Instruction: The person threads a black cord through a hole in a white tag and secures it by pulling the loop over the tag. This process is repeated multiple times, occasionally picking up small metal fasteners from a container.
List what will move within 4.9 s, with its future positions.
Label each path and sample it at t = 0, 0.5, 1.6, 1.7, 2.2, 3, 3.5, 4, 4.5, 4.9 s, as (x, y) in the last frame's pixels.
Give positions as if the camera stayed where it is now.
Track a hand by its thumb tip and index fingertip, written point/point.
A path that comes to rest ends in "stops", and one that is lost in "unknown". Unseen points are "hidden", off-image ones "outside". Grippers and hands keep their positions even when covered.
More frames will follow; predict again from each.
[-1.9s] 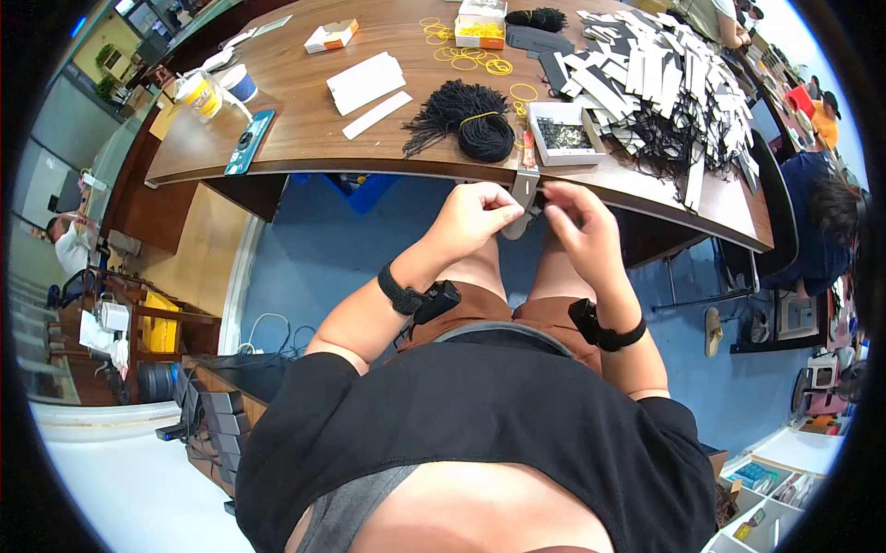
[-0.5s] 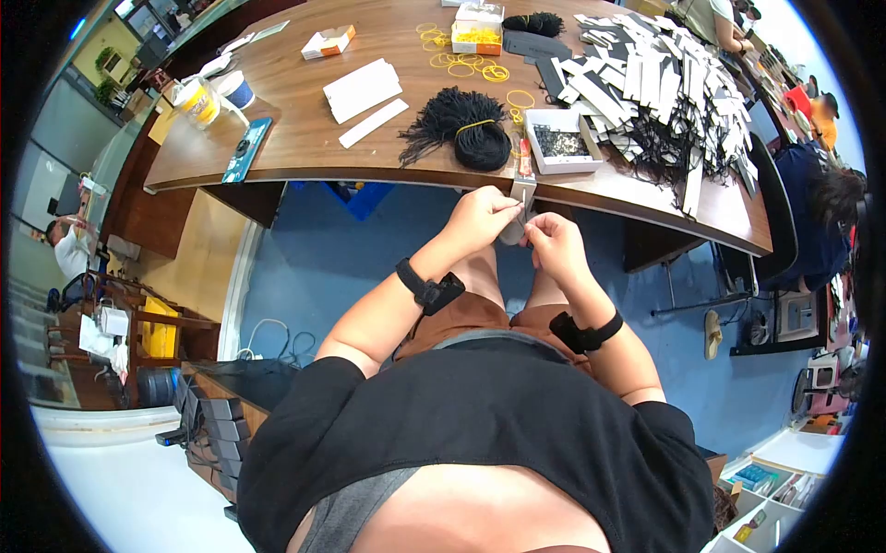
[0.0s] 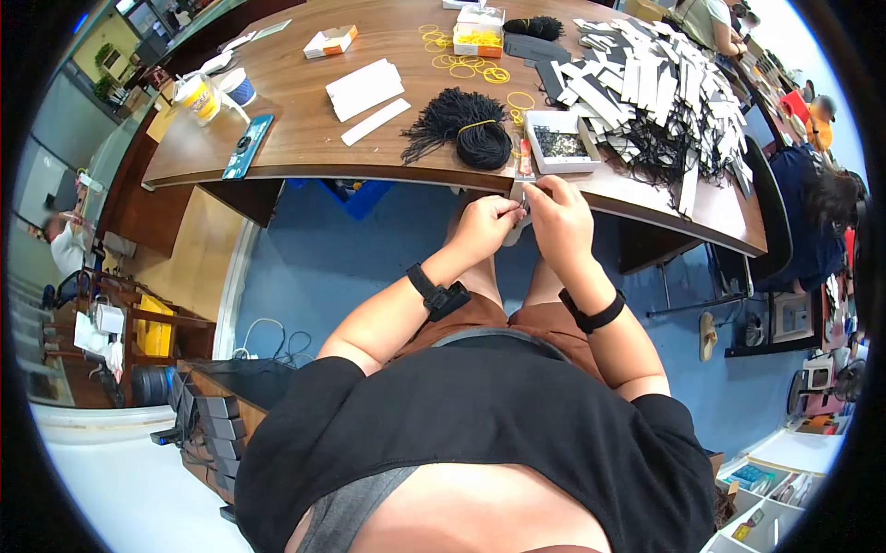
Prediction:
white and black paper tag: (519, 194) (519, 194) (519, 194) (519, 194) (519, 194) (519, 194) (519, 194) (520, 198) (520, 258) (550, 186)
black cord loop: (522, 206) (523, 201) (531, 197) (530, 196) (514, 229) (512, 221) (512, 227) (523, 215) (569, 217) hidden
left hand: (519, 213)/(521, 212) (519, 216)/(521, 215) (517, 216)/(520, 216) (518, 217)/(520, 218) (510, 233)/(515, 239) (492, 230)/(490, 235) (503, 218)/(508, 224) (512, 230)/(526, 215) (516, 261)/(525, 260) (462, 177)/(463, 167)
right hand: (536, 201)/(531, 183) (533, 206)/(532, 185) (533, 203)/(535, 192) (531, 205)/(534, 194) (518, 237)/(522, 225) (552, 215)/(537, 200) (514, 233)/(518, 222) (527, 217)/(521, 214) (578, 209)/(573, 217) (590, 197)/(593, 200)

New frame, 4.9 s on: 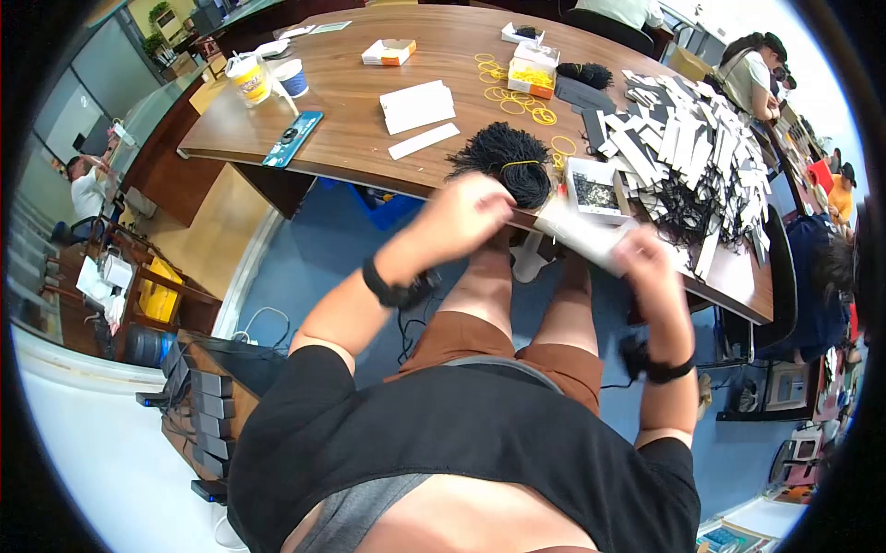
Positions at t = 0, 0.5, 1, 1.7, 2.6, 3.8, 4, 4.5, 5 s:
white and black paper tag: (424, 141) (461, 144) (543, 268) (523, 239) (555, 239) stops
black cord loop: hidden hidden hidden (528, 206) (534, 258) (546, 246) (549, 239) (548, 226) (559, 235)
small metal fastener: hidden hidden hidden hidden hidden hidden hidden (615, 176) (571, 240)
left hand: (503, 213)/(506, 203) (439, 156)/(436, 156) (537, 273)/(535, 277) (511, 235)/(514, 230) (548, 246)/(550, 266) (553, 251)/(559, 258) (554, 244)/(559, 249) (547, 231)/(552, 233) (549, 241)/(555, 241)
right hand: (617, 250)/(619, 253) (590, 243)/(595, 233) (552, 262)/(553, 265) (533, 192)/(538, 194) (562, 245)/(550, 240) (585, 208)/(579, 206) (602, 193)/(607, 190) (619, 183)/(617, 179) (580, 238)/(583, 229)

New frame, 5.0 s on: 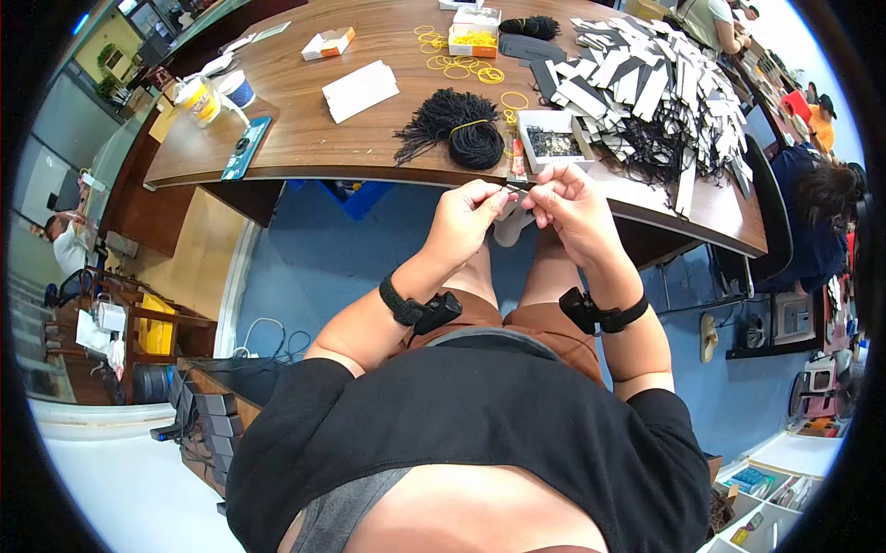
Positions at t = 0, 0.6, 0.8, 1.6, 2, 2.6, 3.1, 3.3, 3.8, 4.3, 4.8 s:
black cord loop: (514, 191) (509, 200) (506, 205) (514, 209) (516, 202) (522, 219) (524, 247) (522, 244) (483, 265) (521, 219) (519, 217)
small metal fastener: (526, 194) (513, 199) (509, 202) (518, 207) (530, 206) hidden hidden hidden hidden hidden hidden
left hand: (506, 198)/(513, 198) (507, 201)/(512, 208) (504, 203)/(510, 210) (513, 217)/(513, 225) (497, 199)/(490, 212) (525, 230)/(522, 228) (532, 251)/(530, 246) (526, 250)/(525, 245) (507, 226)/(500, 238) (513, 209)/(525, 214) (527, 224)/(529, 224)
right hand: (536, 190)/(538, 180) (515, 203)/(511, 192) (514, 205)/(510, 202) (524, 212)/(521, 200) (542, 219)/(543, 212) (528, 226)/(532, 219) (540, 254)/(549, 248) (537, 249)/(544, 245) (534, 269)/(537, 261) (528, 240)/(533, 231) (531, 220)/(530, 214)

